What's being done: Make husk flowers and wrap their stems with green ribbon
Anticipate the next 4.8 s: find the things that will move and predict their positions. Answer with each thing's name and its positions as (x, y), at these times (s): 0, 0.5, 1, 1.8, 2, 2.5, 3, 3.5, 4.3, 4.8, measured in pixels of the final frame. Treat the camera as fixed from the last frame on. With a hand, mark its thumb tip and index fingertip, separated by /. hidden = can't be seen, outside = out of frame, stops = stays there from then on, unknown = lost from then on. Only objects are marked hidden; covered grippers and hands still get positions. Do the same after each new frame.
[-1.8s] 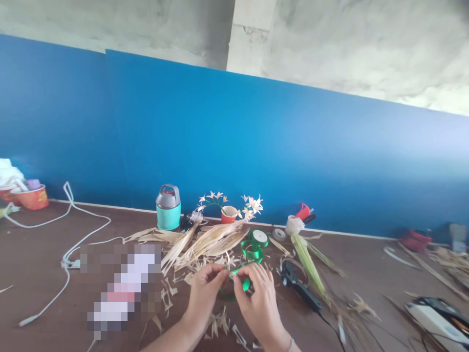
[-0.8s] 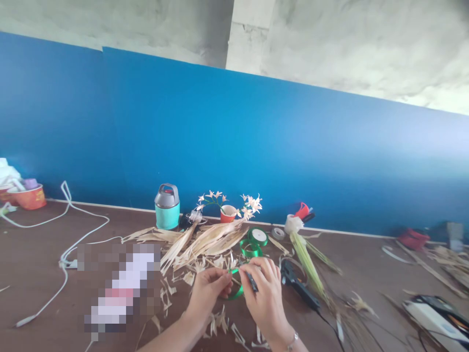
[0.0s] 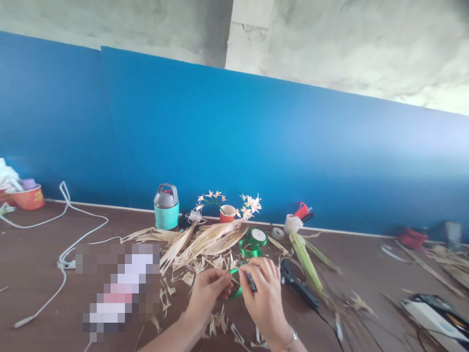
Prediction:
right hand: (245, 272)/(242, 275) (245, 273)/(242, 275) (241, 274)/(241, 268) (241, 273)/(240, 273) (241, 274)/(240, 274) (242, 275)/(241, 273) (243, 277)/(242, 271) (248, 271)/(245, 278) (233, 279)/(228, 288) (233, 279)/(232, 291)

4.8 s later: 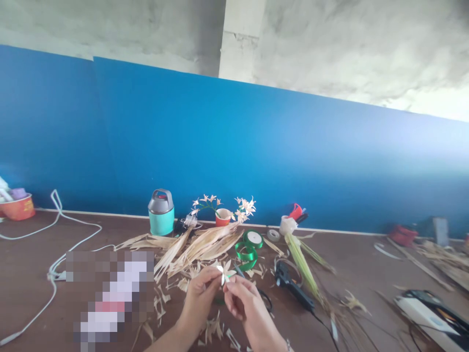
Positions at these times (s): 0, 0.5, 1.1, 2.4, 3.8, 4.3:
pale husk flower with green-wrapped stem: (226, 273) (225, 272) (222, 273) (224, 274) (225, 275) (218, 262)
left hand: (224, 277)/(225, 288) (223, 277)/(225, 283) (220, 277)/(222, 282) (222, 279)/(225, 284) (223, 279)/(226, 285) (221, 272)/(223, 276)
right hand: (228, 283)/(227, 295) (231, 275)/(232, 293) (238, 272)/(234, 282) (227, 277)/(233, 293) (228, 276)/(231, 291) (235, 272)/(232, 284)

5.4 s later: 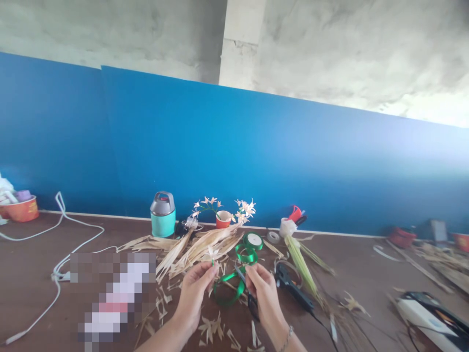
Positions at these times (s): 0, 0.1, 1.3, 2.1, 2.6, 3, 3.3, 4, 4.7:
pale husk flower with green-wrapped stem: (212, 256) (213, 256) (227, 273) (228, 281) (229, 277) (226, 274) (216, 261) (174, 216) (219, 262)
left hand: (217, 267)/(216, 270) (217, 267)/(217, 271) (233, 284)/(229, 291) (235, 291)/(231, 293) (235, 288)/(231, 293) (228, 282)/(226, 285) (215, 267)/(214, 269) (177, 226)/(173, 228) (209, 264)/(213, 266)
right hand: (246, 266)/(253, 283) (244, 268)/(252, 282) (227, 282)/(230, 287) (229, 284)/(232, 295) (229, 281)/(235, 290) (227, 283)/(228, 277) (242, 277)/(240, 281) (253, 270)/(251, 268) (257, 271)/(254, 280)

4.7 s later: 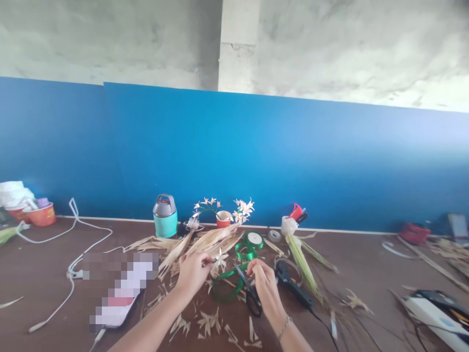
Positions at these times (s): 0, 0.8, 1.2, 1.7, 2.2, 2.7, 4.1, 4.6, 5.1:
pale husk flower with green-wrapped stem: (219, 260) (227, 246) (205, 231) (212, 240) stops
pale husk flower with thin stem: hidden hidden hidden hidden hidden hidden hidden (210, 255) (225, 281)
left hand: (210, 263)/(213, 264) (220, 248)/(222, 248) (201, 240)/(201, 242) (204, 250)/(206, 254) (204, 252)/(206, 256) (206, 253)/(207, 257) (201, 279)/(196, 284) (208, 259)/(207, 264) (219, 278)/(222, 283)
right hand: (255, 269)/(252, 277) (246, 276)/(241, 276) (242, 277)/(236, 278) (242, 278)/(235, 281) (241, 280)/(234, 282) (241, 280)/(234, 284) (240, 272)/(235, 276) (235, 273)/(234, 280) (236, 277)/(235, 294)

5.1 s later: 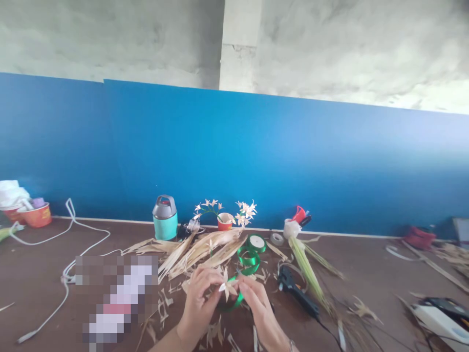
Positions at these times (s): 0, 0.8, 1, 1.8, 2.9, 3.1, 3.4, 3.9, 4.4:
pale husk flower with thin stem: (228, 287) (229, 290) (232, 294) (229, 284) (215, 263) (214, 261) (211, 257) (218, 257) (219, 257)
black hot glue gun: (298, 291) (298, 291) (298, 291) (298, 291) (298, 291) (298, 291) (298, 291) (289, 282) (289, 259)
bundle of thin white and red hoops: (290, 275) (290, 275) (290, 275) (290, 275) (290, 275) (290, 275) (290, 275) (290, 275) (264, 250)
left hand: (221, 284)/(224, 289) (227, 288)/(227, 294) (230, 293)/(231, 299) (224, 285)/(224, 291) (218, 273)/(215, 279) (217, 271)/(216, 278) (215, 266)/(216, 270) (221, 272)/(223, 271) (222, 271)/(222, 275)
right hand: (239, 284)/(237, 301) (241, 279)/(233, 282) (239, 281)/(233, 291) (234, 283)/(238, 296) (250, 272)/(250, 290) (233, 287)/(241, 301) (247, 269)/(247, 280) (308, 298)/(301, 287) (296, 271)/(293, 265)

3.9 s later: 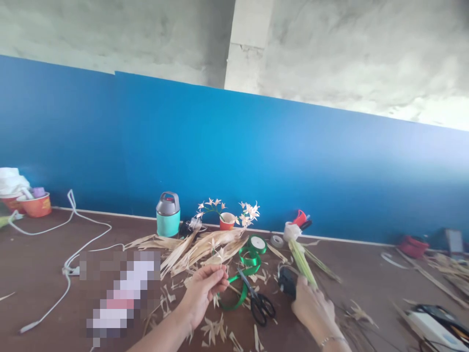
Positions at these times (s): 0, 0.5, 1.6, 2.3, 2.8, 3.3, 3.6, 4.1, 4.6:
pale husk flower with thin stem: (221, 256) (222, 256) (225, 259) (299, 297) (220, 249) (221, 264) stops
black hot glue gun: (289, 284) (290, 261) (284, 267) (352, 256) (259, 265) (241, 291) stops
bundle of thin white and red hoops: (289, 274) (266, 251) (274, 272) (282, 280) stops
left hand: (225, 272)/(226, 270) (226, 271)/(225, 274) (228, 272)/(226, 278) (286, 301)/(288, 303) (225, 266)/(223, 269) (219, 275)/(214, 284) (220, 276)/(214, 286) stops
right hand: (306, 301)/(300, 289) (296, 274)/(294, 267) (291, 283)/(286, 275) (328, 258)/(331, 256) (250, 269)/(255, 259) (236, 295)/(237, 299) (235, 294)/(235, 301) stops

